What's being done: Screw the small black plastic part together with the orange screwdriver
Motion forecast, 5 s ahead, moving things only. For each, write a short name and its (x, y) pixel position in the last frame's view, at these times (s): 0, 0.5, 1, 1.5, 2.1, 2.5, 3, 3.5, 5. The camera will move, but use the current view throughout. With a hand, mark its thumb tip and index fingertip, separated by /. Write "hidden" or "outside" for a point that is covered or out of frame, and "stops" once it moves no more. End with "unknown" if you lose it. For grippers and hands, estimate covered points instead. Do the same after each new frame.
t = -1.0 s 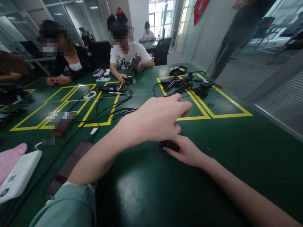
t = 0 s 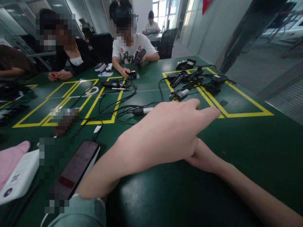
orange and black screwdriver: hidden hidden hidden hidden hidden (179, 136) (180, 126) (179, 128) (178, 135)
left hand: (191, 124)/(199, 124) (189, 117)/(197, 116) (190, 125)/(196, 121) (187, 124)/(199, 121) (184, 132)/(195, 126) (182, 134)/(191, 134) (182, 128)/(180, 123) (182, 128)/(187, 126) (183, 134)/(192, 129)
right hand: (176, 149)/(172, 148) (174, 149)/(172, 147) (174, 148)/(170, 145) (173, 149)/(170, 146) (173, 149)/(170, 145) stops

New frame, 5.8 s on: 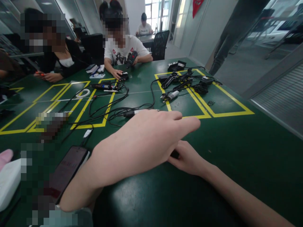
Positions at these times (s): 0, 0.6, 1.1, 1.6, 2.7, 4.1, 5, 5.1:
small black plastic part: (174, 154) (177, 155) hidden hidden (174, 147) (166, 144) (173, 146) (174, 147)
left hand: (171, 134)/(180, 137) (171, 132)/(176, 133) (175, 133)/(183, 130) (176, 127)/(187, 127) (179, 122)/(195, 119) (176, 122)/(187, 120) (174, 125)/(186, 121) (173, 127)/(188, 123)
right hand: (164, 154)/(160, 151) (163, 153)/(159, 148) (163, 153)/(162, 150) (167, 147)/(167, 146) (165, 146)/(164, 143) (167, 143)/(165, 137) (164, 146)/(163, 140) (164, 147)/(163, 140)

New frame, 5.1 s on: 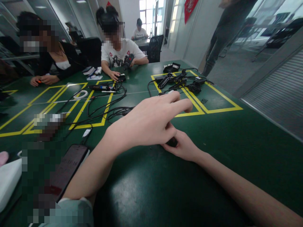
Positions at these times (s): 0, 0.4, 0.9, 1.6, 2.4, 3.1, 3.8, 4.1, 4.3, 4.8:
left hand: (170, 120)/(183, 116) (169, 118)/(180, 115) (171, 114)/(181, 113) (171, 115)/(181, 114) (173, 117)/(184, 112) (172, 120)/(188, 111) (172, 121)/(188, 113) (171, 119)/(186, 111) (167, 122)/(188, 115) (166, 119)/(188, 106)

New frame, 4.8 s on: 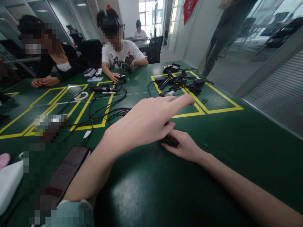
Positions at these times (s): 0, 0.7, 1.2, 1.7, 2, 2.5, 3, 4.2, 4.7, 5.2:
small black plastic part: (169, 141) (172, 142) (173, 143) (171, 142) (171, 142) (174, 143) (172, 142) (175, 144) (172, 142) (175, 145)
left hand: (166, 120)/(188, 107) (168, 119)/(192, 106) (169, 121)/(189, 110) (170, 118)/(188, 111) (170, 118)/(187, 111) (169, 121)/(186, 113) (171, 118)/(187, 113) (171, 122)/(185, 114) (171, 117)/(186, 113) (172, 123)/(185, 117)

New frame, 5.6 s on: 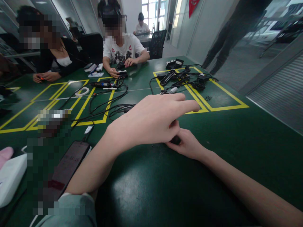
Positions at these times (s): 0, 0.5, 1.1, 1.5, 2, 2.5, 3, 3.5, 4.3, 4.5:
small black plastic part: (175, 140) (173, 140) (175, 141) (174, 139) (174, 140) (176, 140) (173, 139) (171, 135) (165, 133) (166, 132)
orange and black screwdriver: hidden hidden hidden hidden hidden hidden hidden (161, 110) (145, 131) (145, 131)
left hand: (174, 118)/(190, 115) (174, 117)/(188, 112) (174, 114)/(192, 108) (176, 116)/(189, 113) (178, 113)/(186, 110) (174, 116)/(189, 110) (176, 112)/(192, 108) (178, 102)/(181, 93) (157, 136)/(165, 127) (162, 136)/(171, 128)

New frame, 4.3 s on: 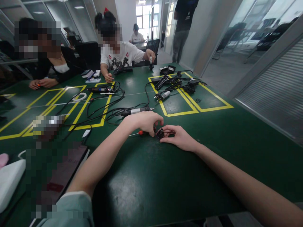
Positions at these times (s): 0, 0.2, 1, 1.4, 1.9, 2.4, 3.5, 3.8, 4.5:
small black plastic part: (160, 134) (161, 133) (164, 140) (163, 131) (163, 136) (161, 137) stops
orange and black screwdriver: (141, 133) (141, 133) (141, 133) (141, 133) (142, 134) (145, 108) (158, 120) (159, 121) (153, 112)
left hand: (153, 137)/(160, 128) (157, 136)/(165, 129) (159, 136)/(166, 132) (148, 131)/(160, 122) (146, 139)/(150, 132) (147, 110)/(148, 102) (160, 122)/(162, 112) (160, 123)/(162, 113) (158, 116)/(164, 112)

